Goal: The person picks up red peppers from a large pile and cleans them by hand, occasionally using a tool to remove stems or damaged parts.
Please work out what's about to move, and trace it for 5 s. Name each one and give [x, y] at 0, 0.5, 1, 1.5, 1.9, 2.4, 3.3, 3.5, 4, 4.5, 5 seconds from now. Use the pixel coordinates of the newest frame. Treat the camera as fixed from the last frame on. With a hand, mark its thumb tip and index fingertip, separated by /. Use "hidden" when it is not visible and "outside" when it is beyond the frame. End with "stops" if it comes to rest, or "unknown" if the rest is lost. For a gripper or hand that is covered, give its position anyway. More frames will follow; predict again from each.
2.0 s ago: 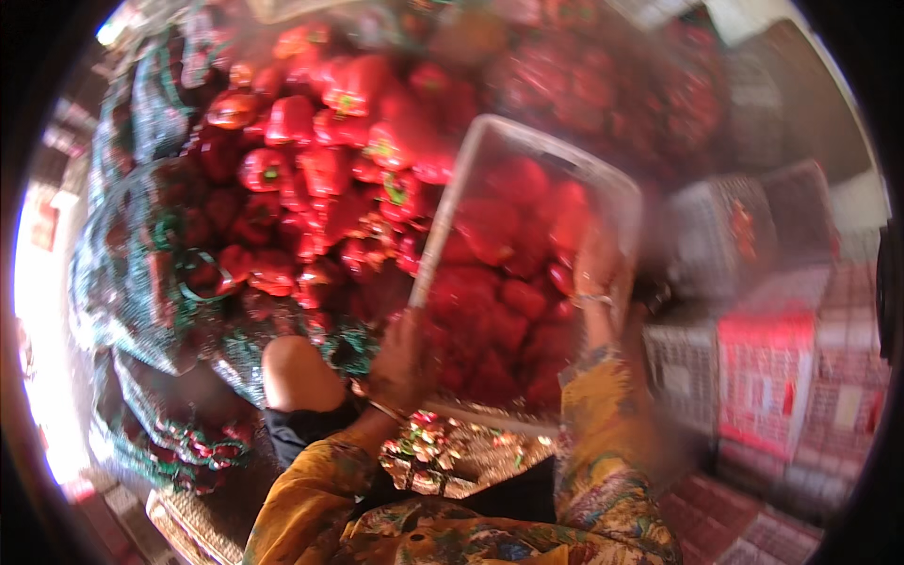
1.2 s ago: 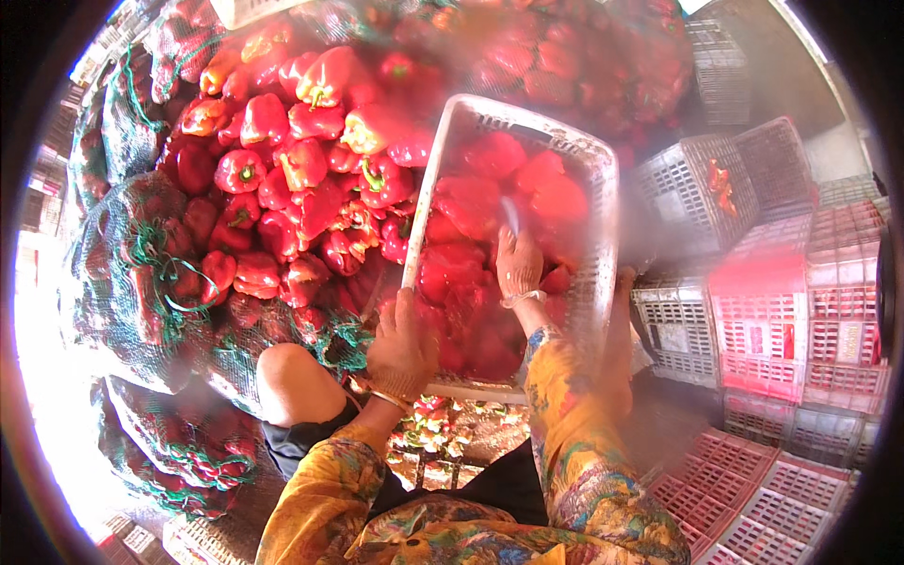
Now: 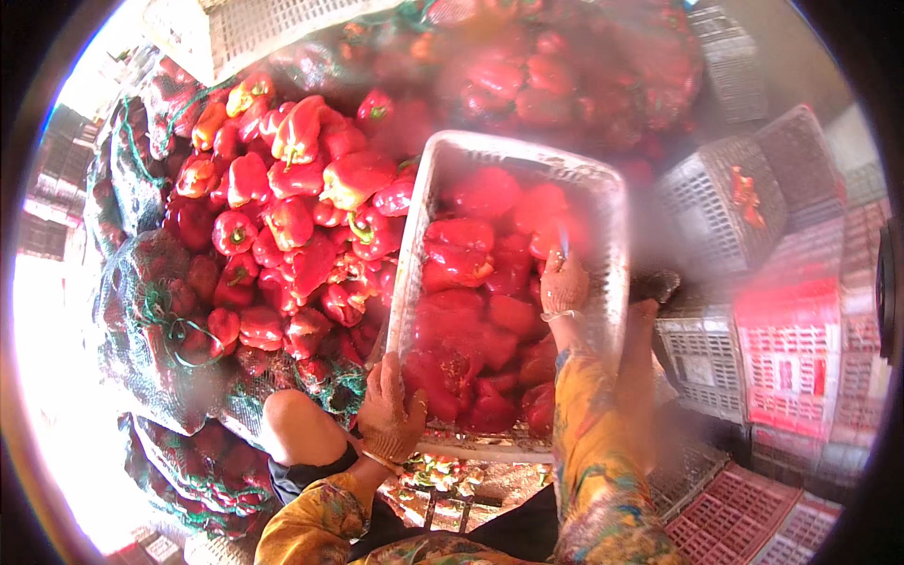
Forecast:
white plastic basket: [506, 294] [506, 288] [500, 262] [473, 247] [482, 251] [511, 294] stops
small curved knife: [565, 247] [571, 235] [472, 200] [383, 177] [399, 185] [426, 372] [397, 473] [404, 477] [439, 465] [506, 489] [442, 496]
large red-orange pepper: [357, 178] [357, 178] [357, 166] [356, 157] [364, 159] [372, 429] [332, 478] [306, 483] [396, 517] [393, 489] [388, 513]
left hand: [419, 397]/[389, 353] [430, 387]/[398, 343] [438, 373]/[405, 330] [424, 361]/[383, 321] [434, 367]/[397, 325] [363, 369]/[384, 322] [357, 511]/[306, 410] [305, 500]/[292, 408] [392, 530]/[407, 457] [408, 511]/[393, 443] [419, 535]/[396, 469]
right hand: [555, 245]/[561, 257] [557, 240]/[554, 253] [344, 223]/[351, 205] [399, 173]/[393, 161] [414, 188]/[414, 181] [417, 401]/[408, 394] [387, 492]/[395, 477] [406, 498]/[407, 479] [411, 502]/[415, 464] [442, 496]/[474, 464] [408, 515]/[418, 463]

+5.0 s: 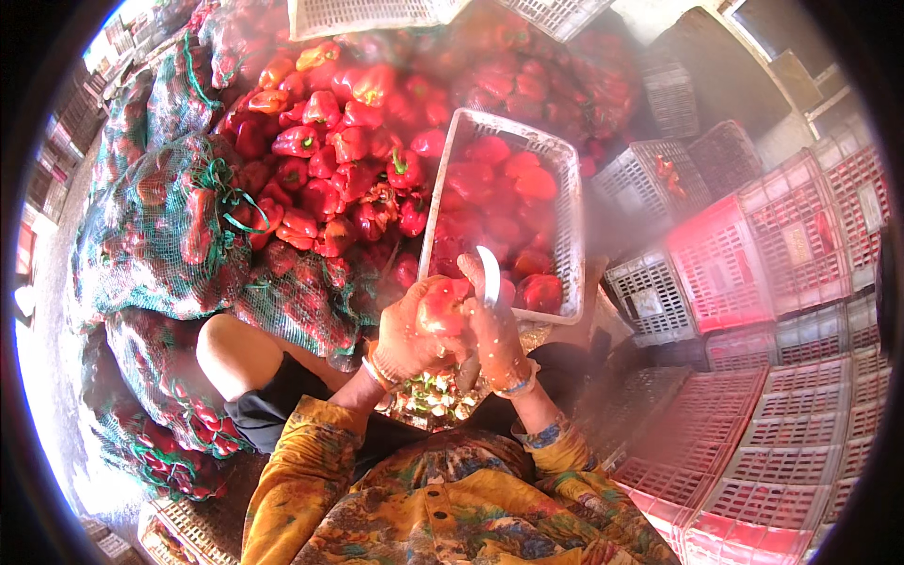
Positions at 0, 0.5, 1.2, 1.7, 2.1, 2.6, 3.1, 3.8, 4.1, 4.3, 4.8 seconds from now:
small curved knife: [490, 282] [489, 346] [522, 167] [485, 155] [455, 146] [419, 138] [403, 176] [409, 160] [493, 218] [445, 255] [403, 329]
large red-orange pepper: [445, 308] [424, 275] [513, 143] hidden hidden hidden hidden hidden hidden hidden hidden
red pepper with long green stem: [404, 168] [404, 168] [404, 168] [404, 168] [404, 168] [404, 168] [403, 184] [400, 225] [393, 237] [403, 229] [366, 231]
left hand: [466, 345]/[446, 283] [375, 262]/[396, 242] [447, 284]/[432, 245] [444, 289]/[432, 253] [448, 285]/[437, 251] [428, 272]/[420, 250] [329, 170]/[331, 168] [423, 248]/[384, 188] [390, 242]/[366, 201] [410, 256]/[376, 193] [359, 233]/[345, 190]
right hand: [463, 306]/[470, 261] [471, 353]/[483, 323] [501, 169]/[515, 170] [475, 131]/[474, 136] [466, 144]/[467, 151] [406, 149]/[401, 157] [392, 181]/[410, 184] [404, 182]/[409, 208] [464, 235]/[448, 248] [435, 278]/[429, 292] [428, 333]/[429, 332]

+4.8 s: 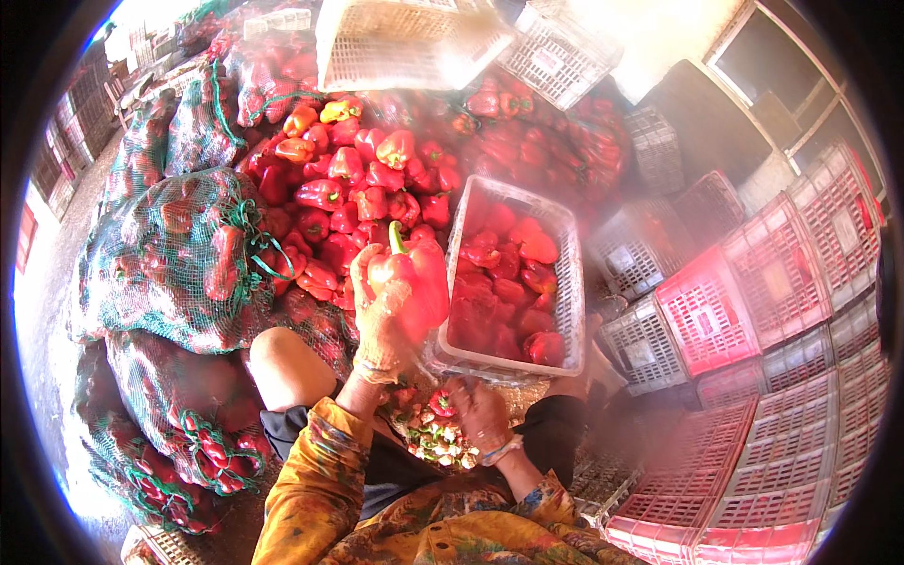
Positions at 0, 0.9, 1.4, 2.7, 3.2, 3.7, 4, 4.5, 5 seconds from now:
small curved knife: [427, 379] [527, 337] [521, 337] hidden [492, 415] [517, 346] [413, 256] [444, 264] [483, 275]
red pepper with long green stem: [411, 288] [485, 373] [496, 347] [498, 300] [518, 304] stops
large red pepper: [370, 236] [370, 236] [370, 236] [370, 236] [370, 236] [370, 236] [370, 236] [380, 248] [439, 252]
left hand: [404, 290]/[384, 249] [452, 359]/[485, 347] [491, 373]/[486, 307] [461, 291]/[488, 293] [508, 333]/[514, 296] [420, 242]/[420, 241] [319, 229]/[314, 223] [313, 217]/[314, 214] [408, 241]/[418, 223]
right hand: [452, 382]/[450, 381] [520, 382]/[502, 376] [505, 355]/[503, 343] [501, 402]/[519, 376] [487, 428]/[493, 408] [501, 360]/[495, 358] [396, 275]/[399, 272] [383, 254]/[386, 258] [447, 288]/[464, 273]

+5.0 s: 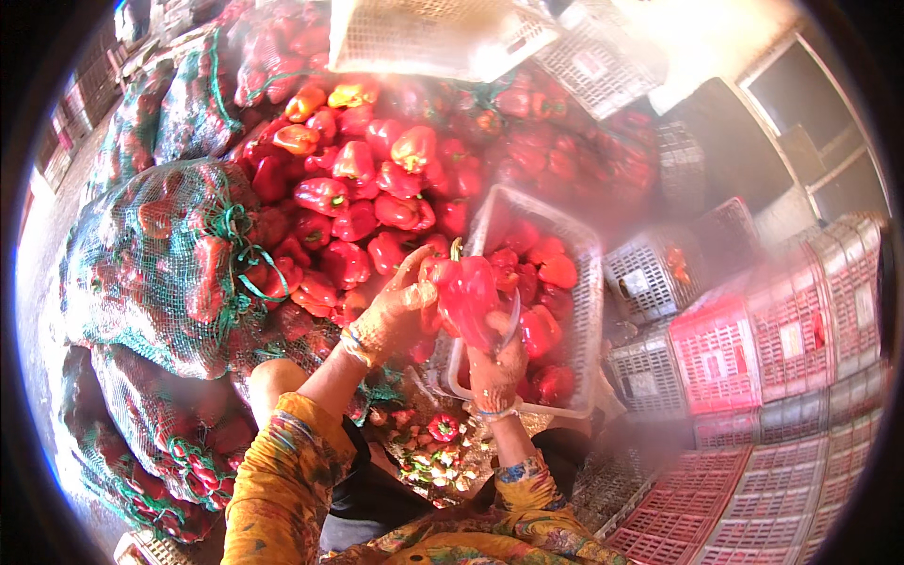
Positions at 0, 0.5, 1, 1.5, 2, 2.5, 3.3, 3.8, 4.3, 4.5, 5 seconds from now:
small curved knife: [511, 322] [562, 370] [569, 339] [576, 338] [550, 334] [604, 345] [560, 366] [528, 380] [430, 282] [403, 254] [456, 304]
large red pepper: [468, 297] [542, 349] [552, 354] [551, 349] [545, 360] [547, 336] [562, 332] hidden hidden hidden hidden
small red pepper: [387, 253] [387, 253] [387, 253] [387, 253] [387, 253] [387, 253] [387, 253] [387, 253] [385, 251] [395, 249] [422, 293]
left hand: [436, 290]/[444, 255] [536, 348]/[526, 313] [540, 355]/[558, 328] [535, 375]/[552, 322] [544, 381]/[552, 341] [533, 331]/[531, 324] [557, 314]/[559, 319] [462, 279]/[461, 278] [304, 254]/[308, 249] [318, 248]/[322, 243] [411, 256]/[425, 252]
right hand: [470, 332]/[490, 317] [534, 385]/[555, 364] [556, 349]/[561, 342] [565, 348]/[558, 353] [556, 350]/[552, 355] [582, 339]/[575, 335] [592, 344]/[573, 343] [502, 391]/[493, 395] [385, 271]/[404, 241] [390, 269]/[409, 249] [439, 322]/[457, 271]

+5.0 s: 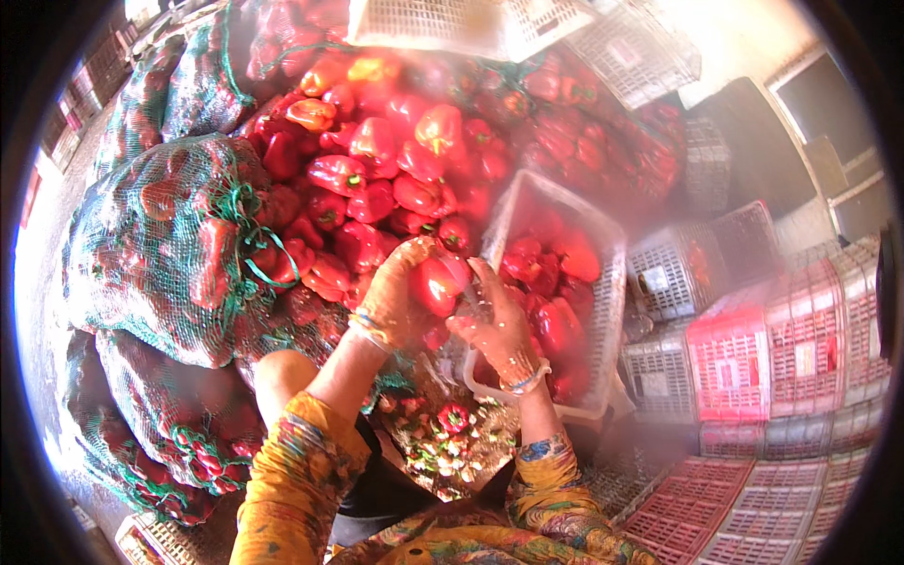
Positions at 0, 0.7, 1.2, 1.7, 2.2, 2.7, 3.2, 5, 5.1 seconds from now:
small curved knife: [473, 297] [491, 352] [503, 357] [549, 323] [475, 431] [432, 222] [388, 175] [558, 348] [573, 384]
small red pepper: [438, 284] [461, 367] [464, 354] [464, 350] [516, 269] hidden hidden hidden hidden
tapered glossy red pepper: [338, 175] [338, 175] [338, 175] [338, 175] [338, 175] [338, 175] [349, 175] [493, 350] [474, 354]
left hand: [428, 243]/[442, 239] [455, 346]/[450, 344] [446, 310]/[439, 317] [445, 301]/[439, 315] [513, 258]/[509, 240] [329, 230]/[326, 224] [292, 220]/[299, 219] [461, 312]/[453, 321] [464, 310]/[453, 317]
right hand: [455, 315]/[476, 260] [472, 359]/[463, 368] [485, 363]/[472, 368] [534, 328]/[520, 339] [472, 446]/[474, 432] [411, 235]/[405, 234] [366, 184]/[368, 185] [535, 342]/[526, 345] [553, 378]/[542, 382]

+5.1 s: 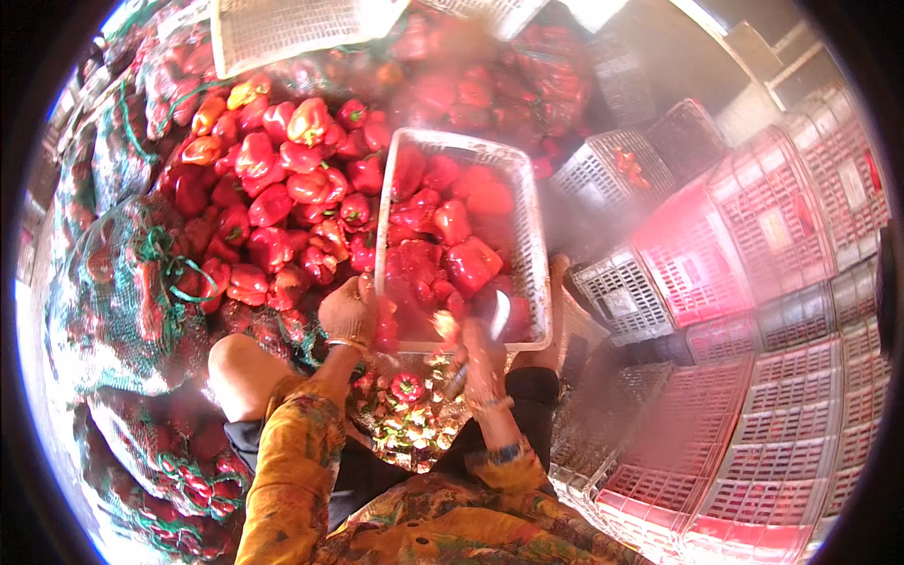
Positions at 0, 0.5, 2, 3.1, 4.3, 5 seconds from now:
small curved knife: [499, 319] [552, 333] [264, 277] [436, 291] [420, 333] [545, 305]
tapered glossy red pepper: [384, 314] [512, 232] hidden hidden hidden hidden
small orange-red pepper: [247, 284] [247, 284] [252, 284] [406, 283] [442, 299] [484, 266]
left hand: [366, 274]/[365, 285] [498, 238]/[497, 218] [280, 226]/[284, 219] [404, 284]/[400, 253] [441, 337]/[449, 301] [483, 247]/[491, 246]
right hand: [473, 318]/[465, 325] [543, 332]/[539, 331] [275, 287]/[278, 274] [406, 316]/[422, 268] [432, 345]/[425, 311] [510, 306]/[514, 295]

